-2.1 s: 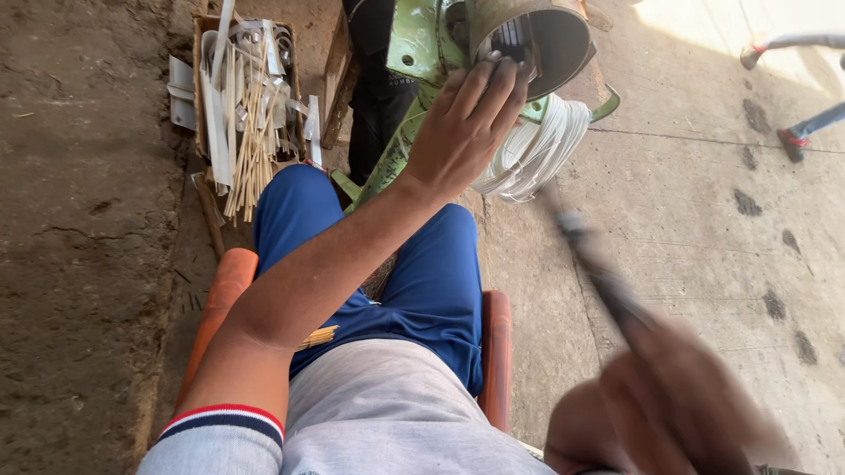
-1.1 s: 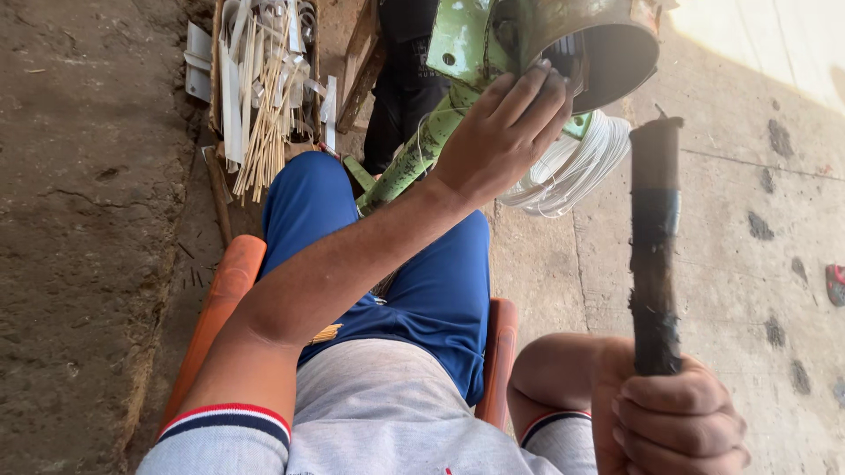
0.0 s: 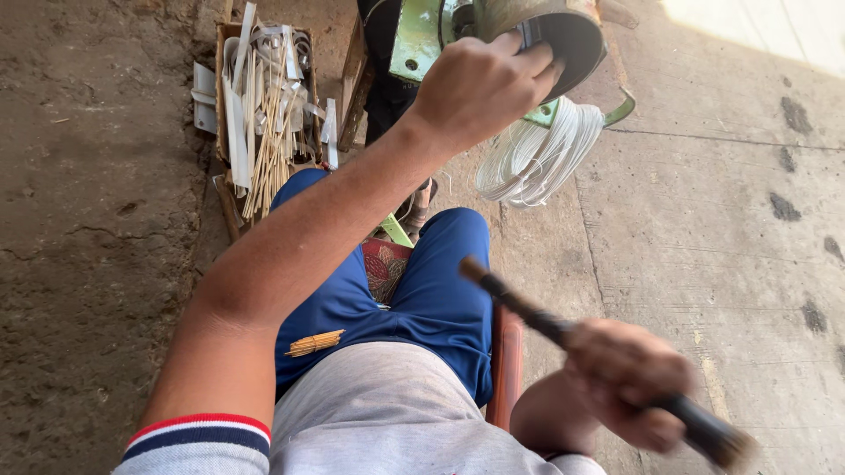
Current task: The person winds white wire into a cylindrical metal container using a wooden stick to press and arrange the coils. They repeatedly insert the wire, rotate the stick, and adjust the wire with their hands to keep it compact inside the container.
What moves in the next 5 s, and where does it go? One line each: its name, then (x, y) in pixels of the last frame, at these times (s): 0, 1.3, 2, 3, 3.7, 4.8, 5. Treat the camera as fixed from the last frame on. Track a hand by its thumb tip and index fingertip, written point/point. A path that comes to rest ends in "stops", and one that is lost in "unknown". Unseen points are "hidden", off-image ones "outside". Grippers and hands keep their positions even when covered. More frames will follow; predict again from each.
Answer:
wooden stick with black tape: (601, 359) (607, 274) (599, 209) (589, 214) (622, 281) (590, 256) (605, 298)
left hand: (536, 72)/(539, 67) (532, 62)/(545, 49) (533, 57)/(538, 49) (532, 119)/(536, 76) (525, 107)/(534, 57) (554, 121)/(530, 96) (558, 85)/(539, 53)
right hand: (673, 431)/(635, 398) (619, 403)/(607, 363) (610, 336)/(599, 309) (595, 339)/(596, 312) (609, 370)/(596, 371) (593, 385)/(591, 362) (633, 402)/(619, 405)

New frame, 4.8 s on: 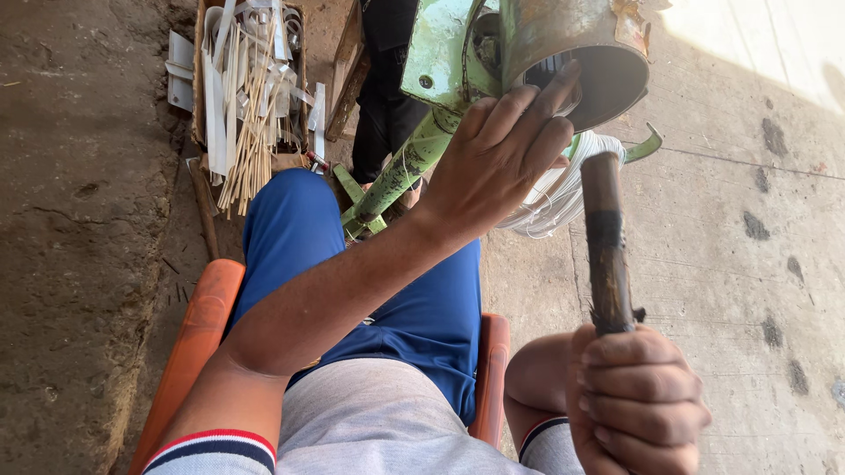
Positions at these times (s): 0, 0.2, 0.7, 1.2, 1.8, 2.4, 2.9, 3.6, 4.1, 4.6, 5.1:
wooden stick with black tape: (613, 317) (623, 355) (431, 354) (443, 348) stops
metal cylinder on green swivel mount: (576, 50) (576, 50) (576, 50) (576, 50) (566, 45) (627, 47) (606, 45) (577, 43) (555, 35) (572, 36) (570, 43)
small wooden wedge: hidden hidden hidden hidden hidden (570, 285) (529, 282) hidden hidden hidden hidden
left hand: (574, 159)/(551, 132) (582, 124)/(566, 91) (562, 125)/(573, 97) (466, 293)/(483, 277) outside (573, 185)/(588, 139) unknown
right hand: (614, 460)/(607, 425) (651, 473)/(633, 469) (404, 380)/(410, 350) (461, 291)/(475, 283) (449, 331)/(452, 317) (566, 299)/(580, 298) (537, 292)/(546, 289) (571, 123)/(585, 116) (560, 94)/(564, 85) (548, 94)/(550, 78) (546, 99)/(540, 79)

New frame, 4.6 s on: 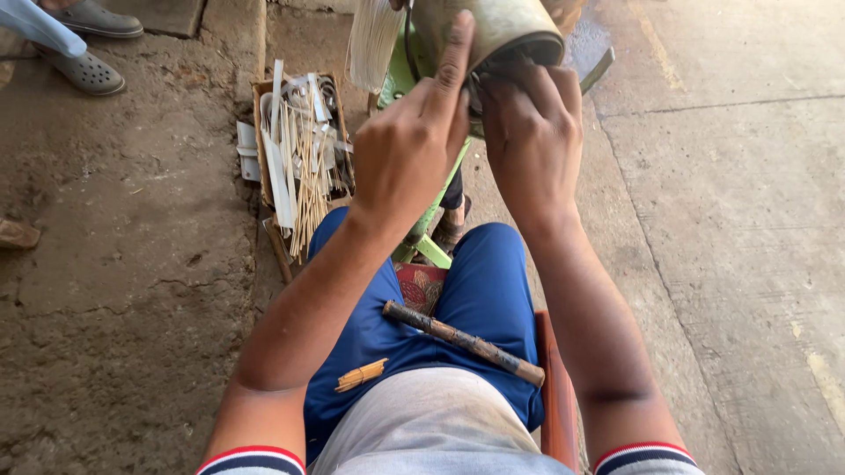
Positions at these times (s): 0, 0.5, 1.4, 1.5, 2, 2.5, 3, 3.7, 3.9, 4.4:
wooden stick with black tape: (463, 342) (463, 342) (463, 342) (463, 342) (469, 334) (600, 315) (549, 251) (543, 232) (576, 268) (618, 305)
metal cylinder on green swivel mount: (491, 37) (490, 44) (481, 52) (480, 55) (497, 50) (497, 48) (497, 47) (509, 47) (503, 48) (501, 54)
left hand: (469, 90)/(458, 28) (460, 98)/(446, 31) (458, 114)/(440, 42) (460, 114)/(442, 46) (474, 139)/(479, 83) (465, 113)/(461, 90) (459, 105)/(457, 85) (454, 113)/(469, 79) (462, 106)/(474, 73) (478, 148)/(474, 77)
right hand: (491, 92)/(486, 78) (491, 97)/(478, 81) (483, 131)/(479, 93) (501, 171)/(503, 141) (446, 338)/(459, 326) (615, 397)/(611, 404) (556, 341)/(567, 331) (542, 306)/(547, 284) (580, 349)/(579, 337) (634, 370)/(636, 371)

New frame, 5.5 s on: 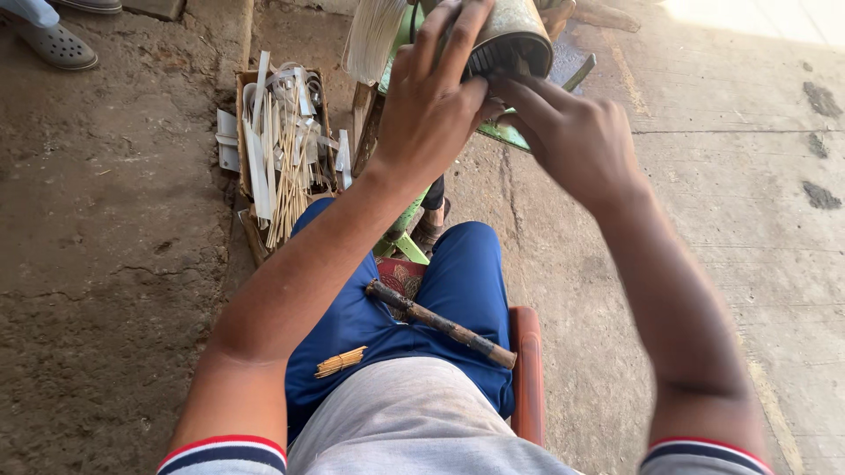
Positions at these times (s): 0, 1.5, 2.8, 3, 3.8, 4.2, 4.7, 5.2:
metal cylinder on green swivel mount: (496, 33) (484, 22) (498, 25) (498, 28) (495, 54) (505, 51) (503, 60) (503, 60)
left hand: (486, 97)/(472, 90) (418, 69)/(430, 45) (477, 14)/outside (482, 18)/outside (472, 127)/(476, 105) (471, 123)/(483, 100) (461, 211)/(477, 181) (347, 225)/(352, 214)
right hand: (507, 115)/(502, 85) (497, 254)/(514, 220) (558, 5)/outside unknown

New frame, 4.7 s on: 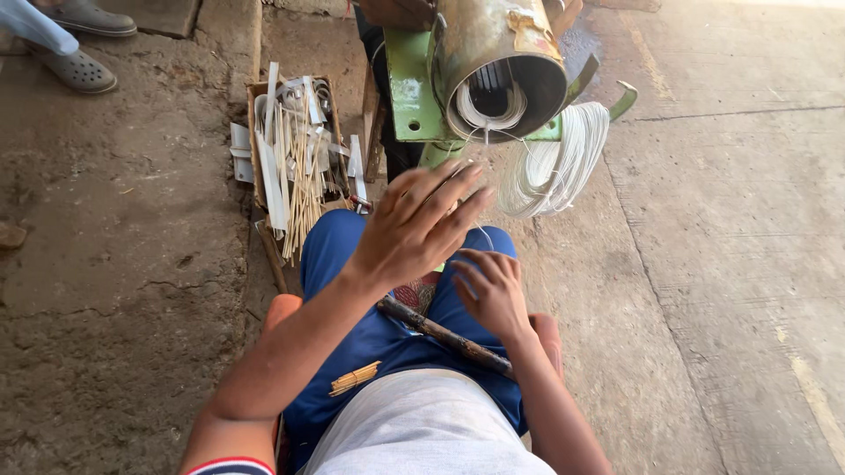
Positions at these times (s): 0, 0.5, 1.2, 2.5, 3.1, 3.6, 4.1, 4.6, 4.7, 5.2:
metal cylinder on green swivel mount: (499, 63) (499, 63) (499, 63) (487, 45) (488, 38) (471, 50) (456, 49) (468, 51) (470, 49) (505, 56)
left hand: (464, 216)/(479, 186) (351, 232)/(356, 221) (357, 251)/(363, 246) (458, 65)/outside (439, 58)/outside outside outside outside outside (392, 197)/(388, 175)
right hand: (459, 281)/(458, 266) (473, 272)/(483, 249) (491, 255)/(494, 245) (494, 248)/(497, 242) (490, 252)/(493, 244) (488, 253)/(491, 246) (487, 254)/(488, 246) (487, 253)/(489, 245) (490, 252)/(492, 243) (572, 157)/(565, 142)

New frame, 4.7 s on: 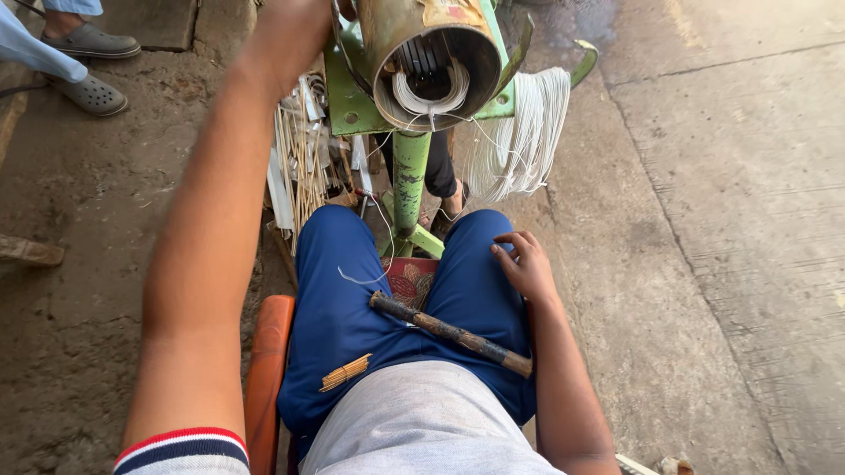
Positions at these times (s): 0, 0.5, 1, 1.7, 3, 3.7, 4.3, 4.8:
small white wire coil: hidden (528, 139) (525, 139) (585, 295) (485, 278) (565, 285) (461, 305) (430, 308)
left hand: outside (346, 210)/(339, 188) (376, 293)/(376, 276) (523, 290)/(532, 256) (530, 313)/(563, 297) (533, 405)/(544, 392) (406, 280)/(447, 285) (400, 281)/(434, 320)
right hand: (496, 248)/(498, 239) (547, 144)/(541, 128) (564, 84)/(584, 105) (643, 286)/(624, 267) (559, 333)/(537, 306) (647, 356)/(623, 352) (531, 309)/(501, 294) (499, 292)/(469, 239)

